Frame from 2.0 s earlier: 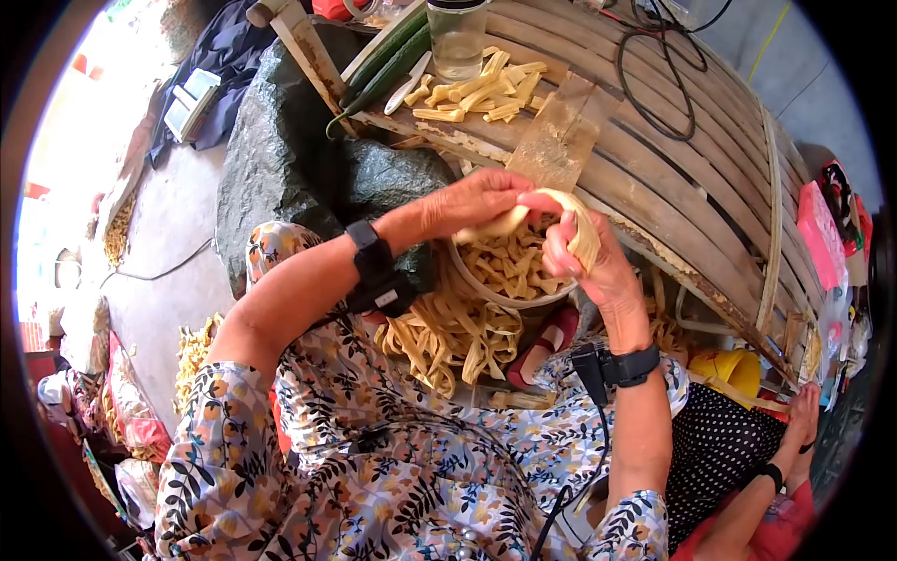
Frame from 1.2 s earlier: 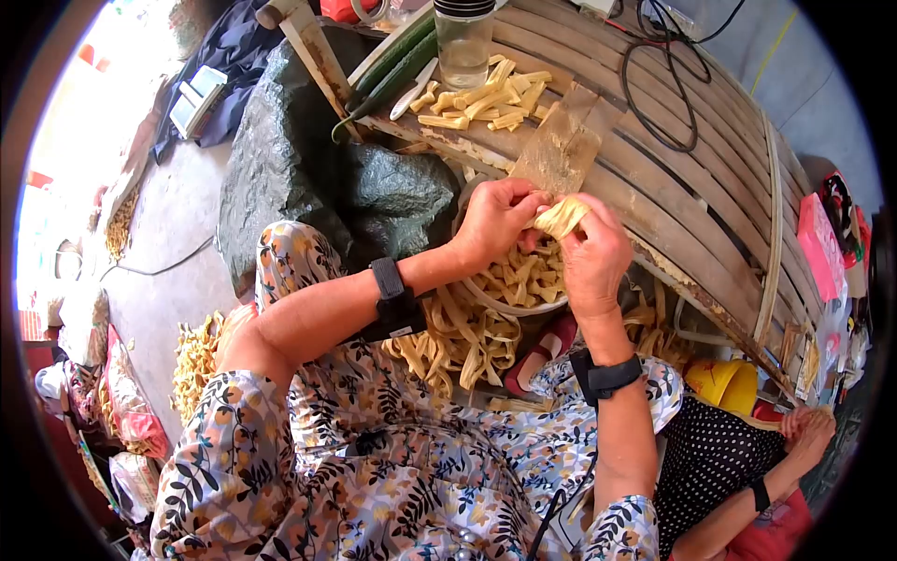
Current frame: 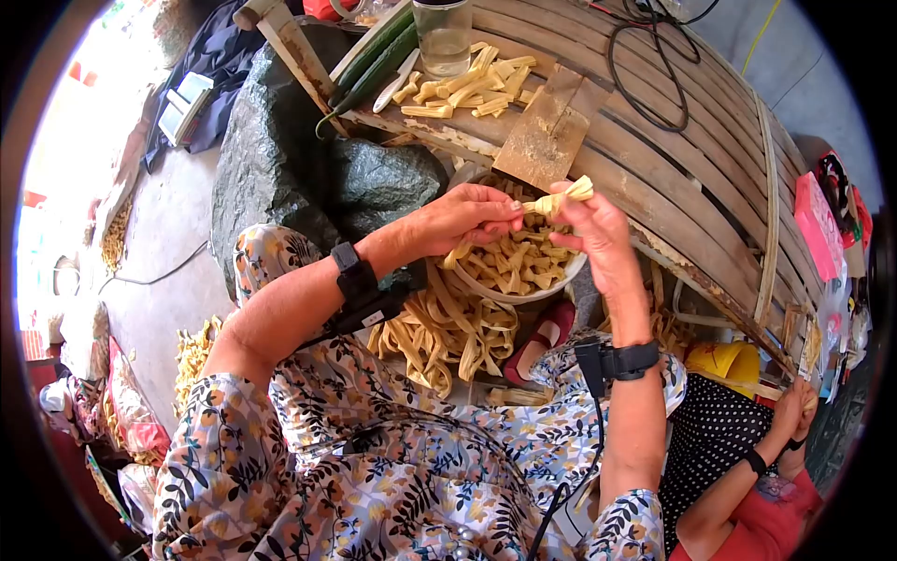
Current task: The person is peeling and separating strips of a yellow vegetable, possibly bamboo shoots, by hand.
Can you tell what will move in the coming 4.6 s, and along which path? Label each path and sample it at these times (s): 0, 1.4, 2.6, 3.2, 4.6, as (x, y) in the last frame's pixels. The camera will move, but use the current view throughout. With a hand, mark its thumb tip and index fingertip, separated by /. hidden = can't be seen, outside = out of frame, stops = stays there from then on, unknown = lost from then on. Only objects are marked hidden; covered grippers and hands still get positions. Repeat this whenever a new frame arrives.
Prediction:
long pale yellow strip: (547, 205) (562, 112) (538, 219) (588, 201) (555, 199)
left hand: (521, 209)/(518, 231) (537, 102)/(529, 107) (516, 223)/(522, 206) (547, 188)/(557, 205) (537, 185)/(540, 201)
right hand: (560, 202)/(556, 189) (591, 119)/(587, 121) (570, 199)/(565, 208) (576, 244)/(552, 201) (593, 185)/(588, 177)

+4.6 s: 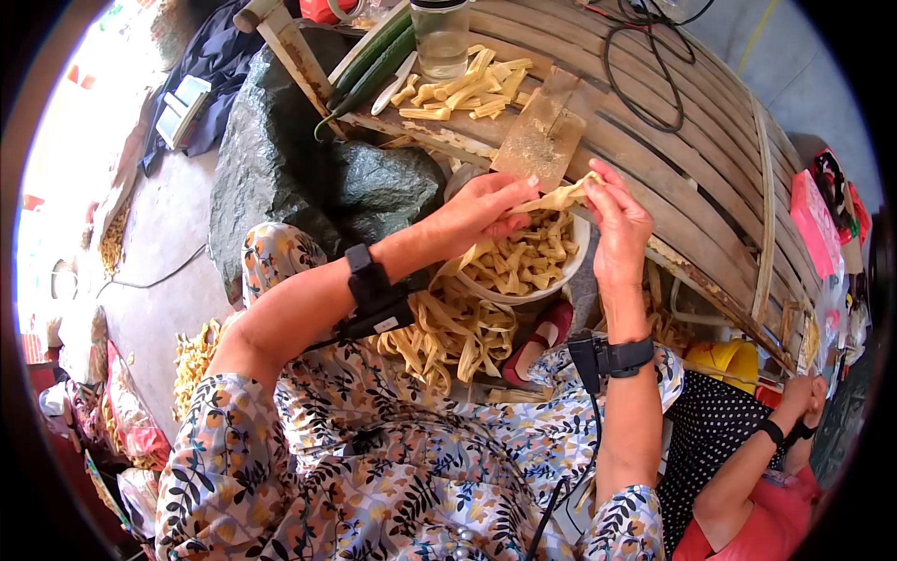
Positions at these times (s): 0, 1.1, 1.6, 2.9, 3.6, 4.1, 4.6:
long pale yellow strip: (552, 201) (557, 157) (568, 108) (543, 201) (550, 232) (538, 212) (529, 196)
left hand: (534, 187)/(537, 203) (529, 148)/(531, 169) (546, 98)/(543, 112) (514, 202)/(516, 196) (530, 194)/(527, 213) (533, 212)/(546, 242) (517, 180)/(520, 190)
right hand: (590, 186)/(585, 178) (595, 149)/(584, 162) (596, 109)/(595, 115) (595, 173)/(589, 159) (558, 255)/(529, 257) (532, 210)/(522, 191) (525, 203)/(533, 196)

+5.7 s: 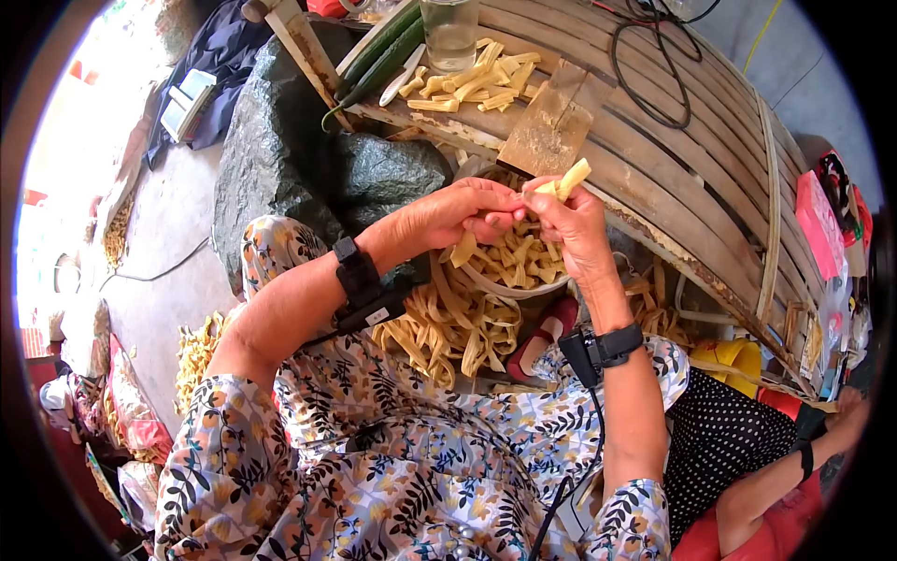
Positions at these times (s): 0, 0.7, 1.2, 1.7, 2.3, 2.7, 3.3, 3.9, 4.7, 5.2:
long pale yellow strip: (552, 189) (556, 157) (570, 101) (541, 124) (536, 199) (546, 226) (566, 210) (551, 196) (561, 187) (566, 188)
left hand: (520, 197)/(519, 218) (532, 158)/(525, 176) (546, 97)/(542, 104) (530, 131)/(529, 138) (521, 198)/(522, 208) (526, 239)/(532, 226) (561, 211)/(561, 248) (539, 179)/(538, 198) (550, 188)/(547, 201) (538, 184)/(544, 210)
right hand: (537, 195)/(533, 189) (593, 152)/(591, 157) (599, 106)/(597, 111) (573, 155)/(576, 155) (568, 201)/(564, 189) (541, 216)/(541, 234) (554, 202)/(544, 189) (546, 201)/(545, 196) (579, 186)/(572, 184) (606, 177)/(601, 177)

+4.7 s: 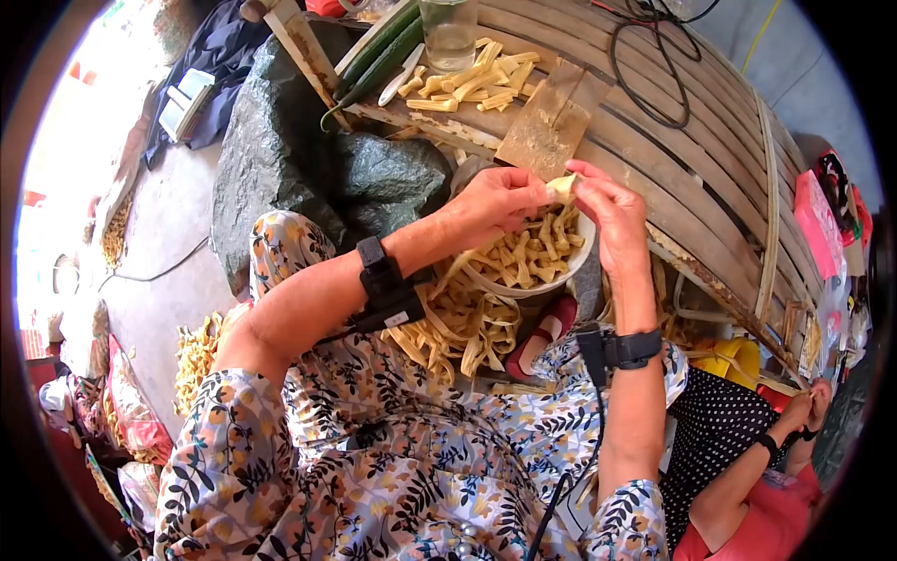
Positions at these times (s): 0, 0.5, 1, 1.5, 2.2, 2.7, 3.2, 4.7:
long pale yellow strip: (561, 187) (565, 188) (563, 188) (555, 180) (565, 129) (566, 93) (453, 165) (573, 196)
left hand: (549, 188)/(547, 200) (538, 183)/(543, 210) (550, 189)/(560, 201) (532, 193)/(537, 204) (534, 128)/(530, 152) (538, 84)/(531, 100) (492, 100)/(492, 115) (547, 201)/(558, 213)
right hand: (578, 186)/(572, 183) (605, 176)/(600, 177) (592, 178)/(585, 173) (589, 169)/(583, 162) (614, 135)/(609, 137) (601, 107)/(600, 113) (591, 157)/(587, 163) (613, 195)/(605, 176)

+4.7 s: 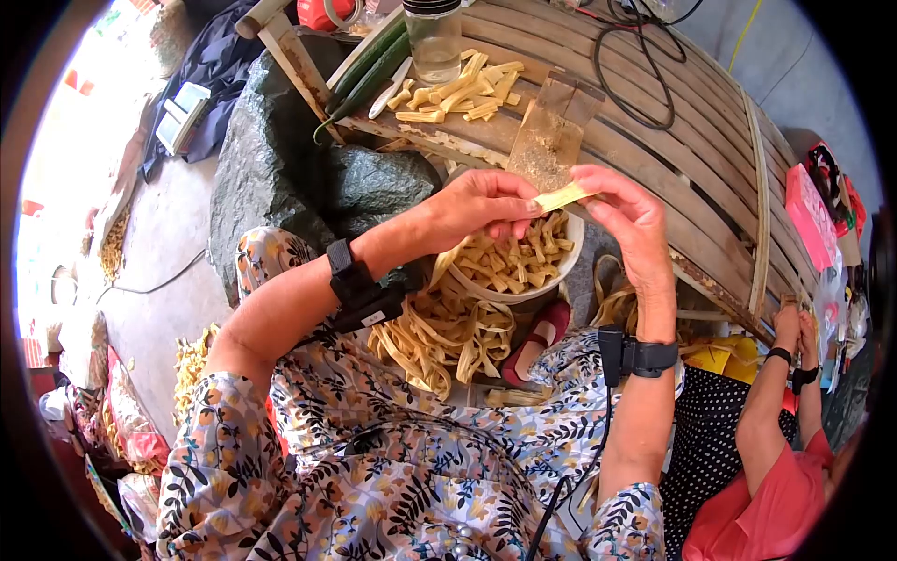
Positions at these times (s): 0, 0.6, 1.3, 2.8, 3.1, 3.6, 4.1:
long pale yellow strip: (555, 199) (530, 269) (571, 181) (535, 186) (552, 193) (558, 200) (543, 204)
left hand: (530, 205)/(542, 217) (511, 256)/(509, 243) (552, 175)/(552, 196) (536, 201)/(516, 203) (527, 191)/(532, 215) (522, 211)/(519, 232) (524, 208)/(518, 221)
right hand: (594, 196)/(586, 178) (528, 265)/(525, 277) (663, 191)/(594, 193) (537, 195)/(539, 189) (582, 186)/(578, 179) (531, 204)/(529, 201) (542, 193)/(531, 207)

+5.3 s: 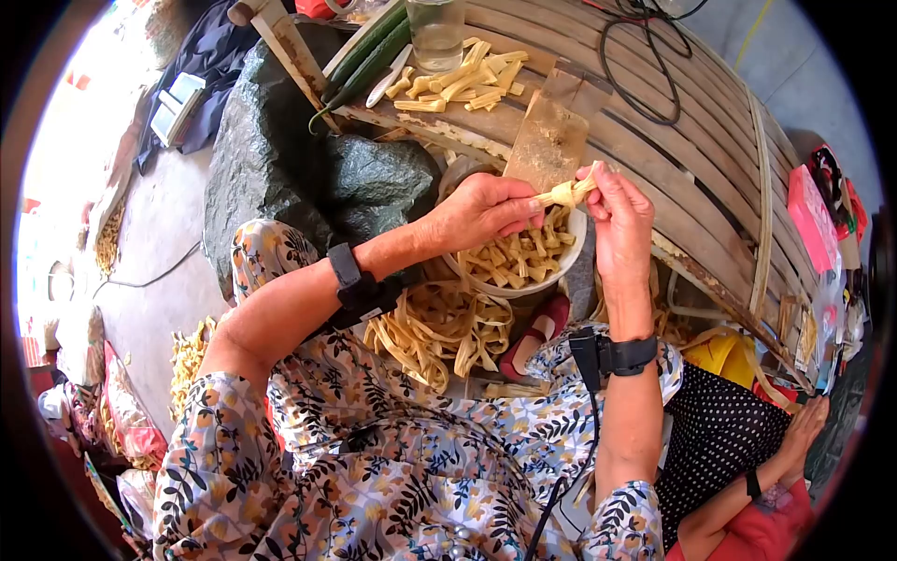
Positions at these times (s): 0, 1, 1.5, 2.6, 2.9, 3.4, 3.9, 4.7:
long pale yellow strip: (563, 194) (566, 139) (564, 103) (533, 187) (547, 212) (549, 238) (549, 230) (542, 200)
left hand: (541, 207)/(539, 227) (528, 140)/(526, 153) (528, 96)/(525, 107) (511, 190)/(516, 190) (524, 228)/(534, 220) (518, 219)/(521, 225) (527, 226)/(543, 267) (540, 208)/(522, 209)
right hand: (604, 170)/(587, 172) (618, 141)/(609, 142) (604, 111)/(600, 114) (569, 201)/(568, 179) (556, 198)/(548, 209) (542, 255)/(515, 265) (529, 232)/(523, 210) (532, 214)/(534, 210)

